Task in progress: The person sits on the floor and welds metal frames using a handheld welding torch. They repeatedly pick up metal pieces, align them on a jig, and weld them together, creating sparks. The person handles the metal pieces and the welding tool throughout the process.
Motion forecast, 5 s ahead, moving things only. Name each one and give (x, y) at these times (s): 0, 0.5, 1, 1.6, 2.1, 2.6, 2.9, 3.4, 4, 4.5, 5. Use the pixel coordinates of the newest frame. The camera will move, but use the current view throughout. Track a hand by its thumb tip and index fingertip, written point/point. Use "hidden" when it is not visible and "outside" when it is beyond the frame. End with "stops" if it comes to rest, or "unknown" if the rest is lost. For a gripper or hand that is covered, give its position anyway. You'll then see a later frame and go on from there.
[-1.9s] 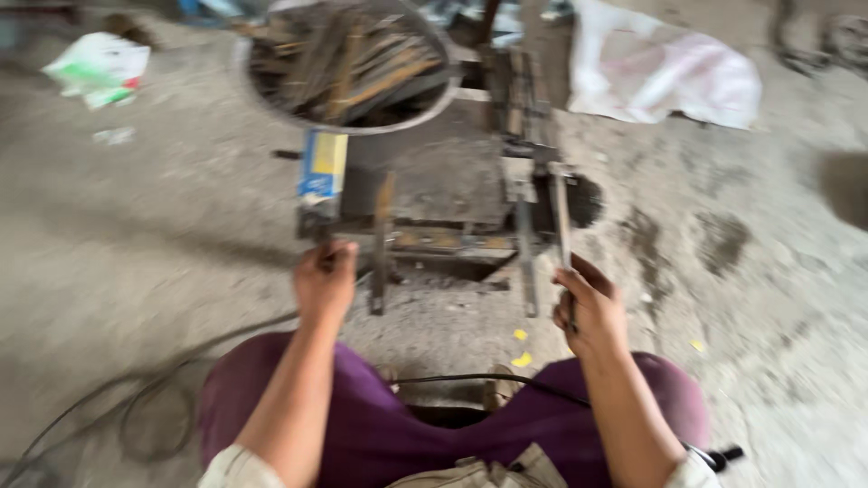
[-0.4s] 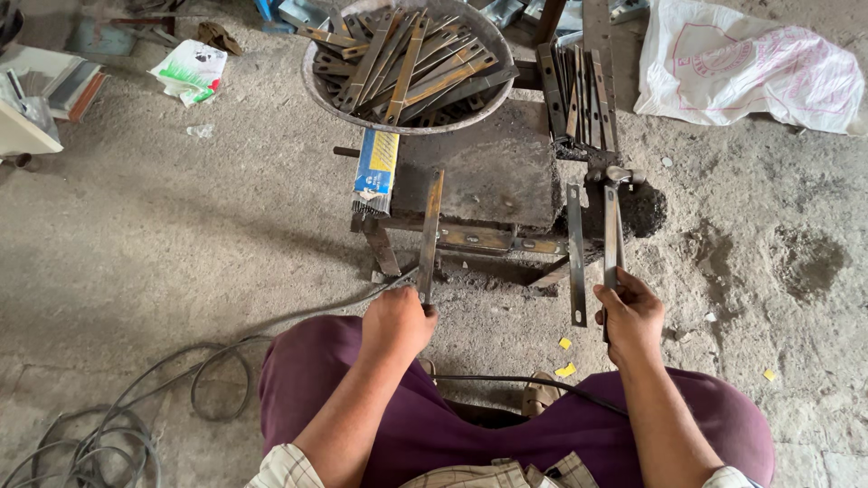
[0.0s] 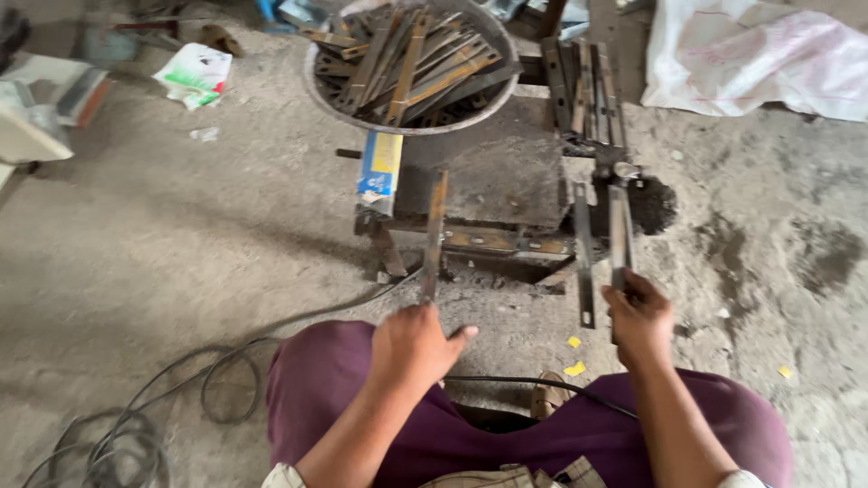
grey slotted metal strip: (618, 255) (585, 254) (585, 250) (585, 251) (585, 252) (597, 263) stops
left hand: (473, 336)/(429, 339) (512, 365)/(478, 365) (514, 358)/(487, 358) (516, 357)/(487, 358) (512, 356)/(484, 354) (511, 352)/(484, 349) (510, 354)/(480, 352) (524, 358)/(492, 358) (620, 154)/(611, 150) (624, 155)/(630, 163) (700, 62)/(719, 60)
right hand: (606, 290)/(622, 276) (577, 287)/(593, 271) (578, 289)/(593, 270) (579, 289)/(593, 273) (578, 289)/(593, 271) (591, 345)/(611, 339) (583, 332)/(602, 337) (585, 331)/(612, 331) (617, 316)/(625, 311) (621, 318)/(625, 314) (656, 307)/(659, 292)

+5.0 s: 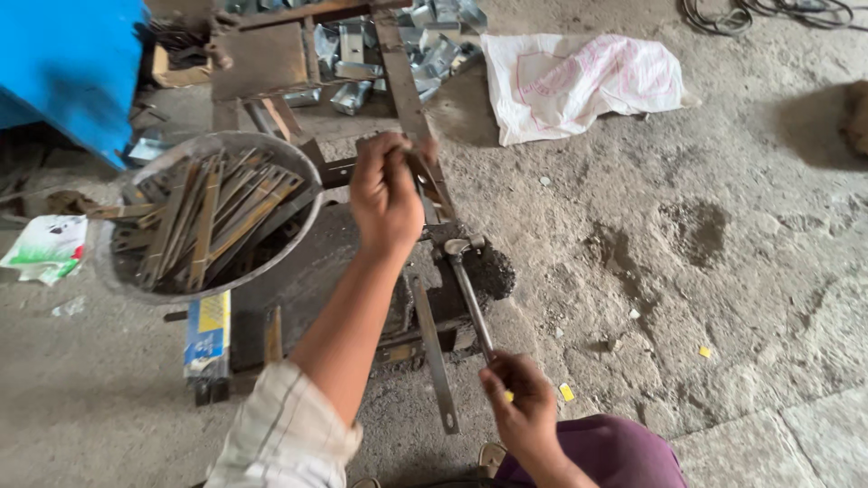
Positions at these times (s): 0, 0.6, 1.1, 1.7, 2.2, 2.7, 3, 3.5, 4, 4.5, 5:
metal crossbar with holes: (420, 174) (422, 456) outside (335, 388) (326, 355) (332, 353) (329, 357) (302, 364) (302, 364) (338, 351) (341, 354)
left hand: (401, 150)/(416, 145) (440, 444)/(422, 428) (421, 483)/(394, 471) (358, 390)/(366, 369) (352, 360)/(356, 339) (351, 365)/(358, 341) (355, 362)/(361, 342) (332, 353)/(317, 308) (174, 375)/(150, 369) (294, 387)/(285, 374) (297, 383)/(291, 369)
right hand: (483, 375)/(486, 355) (470, 410)/(450, 404) (442, 435)/(435, 414) (485, 386)/(487, 359) (491, 373)/(493, 351) (492, 373)/(495, 352) (495, 371)/(496, 350) (501, 368)/(502, 348) (499, 358)/(501, 341) (408, 356)/(390, 304) (420, 348)/(392, 308)

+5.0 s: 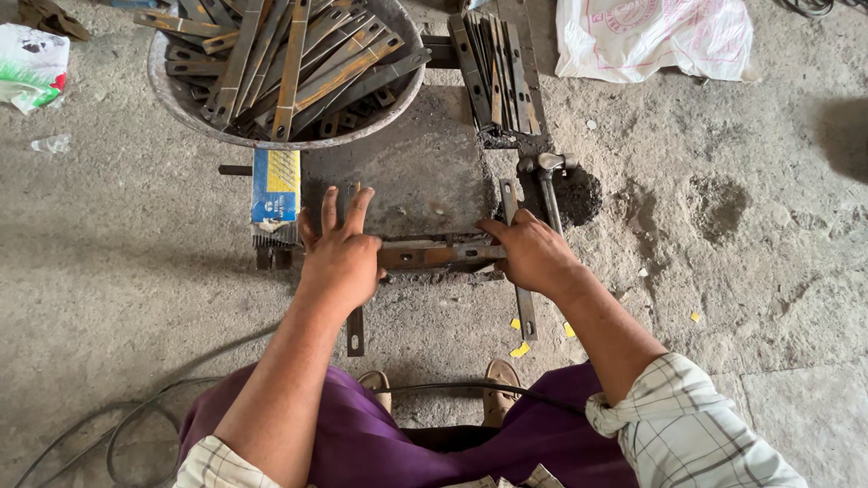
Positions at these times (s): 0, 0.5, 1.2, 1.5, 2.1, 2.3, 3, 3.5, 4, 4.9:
black welding electrode holder: (719, 459) (719, 459) (719, 459) (719, 459) (715, 462) (809, 429) (627, 380) (623, 380) (620, 384) (611, 379)
left hand: (379, 276)/(372, 261) (378, 276)/(370, 268) (390, 279)/(391, 235) (431, 305)/(428, 249) (423, 286)/(425, 241) (421, 277)/(423, 237) (422, 280)/(422, 249) (414, 279)/(421, 246) (422, 270)/(424, 247) (420, 274)/(422, 246)
right hand: (504, 264)/(481, 220) (498, 271)/(481, 219) (594, 276)/(615, 224) (731, 403)/(746, 400) (691, 413)/(676, 417) (763, 399)/(759, 381) (553, 358)/(593, 338) (550, 359)/(590, 334) (549, 357)/(589, 329) (546, 354)/(581, 337)

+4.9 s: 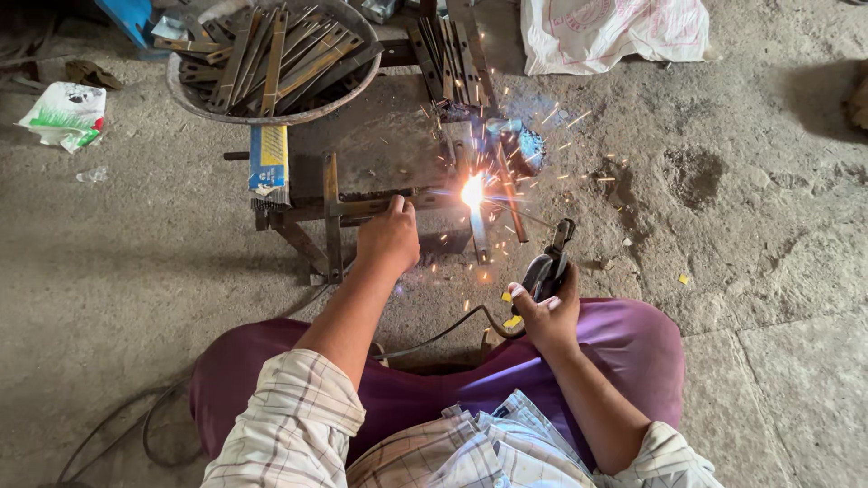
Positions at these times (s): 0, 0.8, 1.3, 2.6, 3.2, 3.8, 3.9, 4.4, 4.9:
black welding electrode holder: (547, 268) (546, 272) (553, 266) (301, 298) (292, 296) (291, 289) (290, 289) (290, 285) (294, 278)
left hand: (404, 234)/(405, 212) (407, 234)/(404, 209) (409, 237)/(406, 205) (427, 253)/(420, 211) stops
right hand: (515, 285)/(544, 268) (514, 288)/(544, 266) (522, 280)/(552, 261) (326, 309)/(313, 284) (321, 301)/(310, 281) (322, 304)/(314, 278) (321, 303)/(313, 277) (322, 301)/(313, 272) (323, 291)/(312, 257)

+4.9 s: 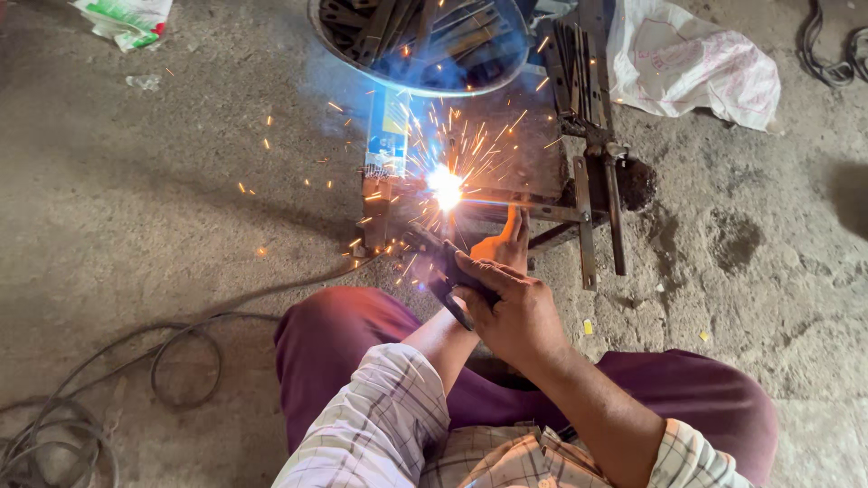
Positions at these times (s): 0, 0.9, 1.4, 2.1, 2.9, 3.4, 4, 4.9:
rusty slotted metal strip: (448, 210) (422, 196) (448, 146) (537, 98) (480, 100) (480, 113) stops
grey slotted metal strip: (585, 221) (555, 226) (580, 224) (668, 202) (516, 204) (510, 213) stops
metal crossbar with holes: (515, 207) (486, 209) (510, 191) (592, 171) (498, 151) stops
black welding electrode holder: (450, 271) (676, 289) (694, 291) (688, 288) (603, 261) (580, 263) (577, 262) (571, 261)
left hand: (515, 264)/(524, 226) (492, 202)/(489, 202) (497, 191)/(499, 194) (581, 178)/(583, 162) (496, 162)/(499, 146) (495, 171)/(491, 164) (490, 172)/(487, 167) (495, 171)/(493, 163)
right hand: (461, 289)/(458, 252) (723, 285)/(679, 277) (740, 287)/(702, 279) (734, 281)/(696, 277) (566, 286)/(624, 239) (545, 289)/(597, 237) (544, 290)/(592, 237) (543, 290)/(582, 240)

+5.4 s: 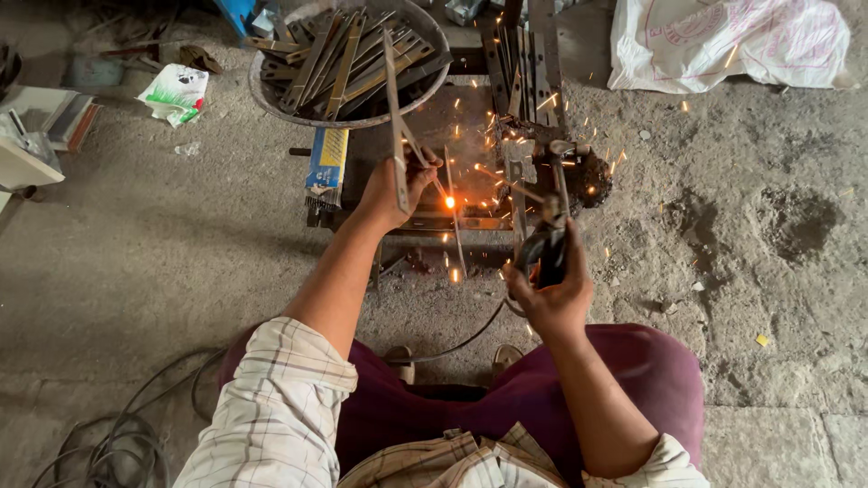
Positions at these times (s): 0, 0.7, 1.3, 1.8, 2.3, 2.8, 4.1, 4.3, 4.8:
rusty slotted metal strip: (396, 122) (457, 200) (447, 218) (447, 221) (448, 222) (449, 222) (504, 233) (567, 299) outside
grey slotted metal strip: (454, 213) (310, 118) (388, 105) (394, 102) (395, 105) (396, 105) (334, 181) (429, 160) outside
metal crossbar with holes: (425, 163) (384, 162) (416, 148) (419, 148) (420, 148) (421, 147) (411, 199) (479, 214) (847, 307)
black welding electrode holder: (548, 247) (586, 235) (515, 250) (514, 248) (515, 249) (517, 249) (727, 449) (722, 462) (762, 468)
left hand: (434, 174)/(431, 167) (403, 175)/(420, 171) (424, 187)/(422, 179) (439, 179)/(435, 177) (436, 182)/(429, 178) (438, 179)/(434, 172) (448, 218)/(460, 201) (525, 252)/(547, 239) (778, 357)/(819, 324)
right hand: (512, 268)/(568, 222) (551, 241)/(589, 212) (483, 279)/(520, 222) (483, 280)/(523, 224) (485, 280)/(524, 222) (486, 281)/(524, 227) (729, 441)/(674, 436) (718, 456)/(689, 459) (723, 484)/outside

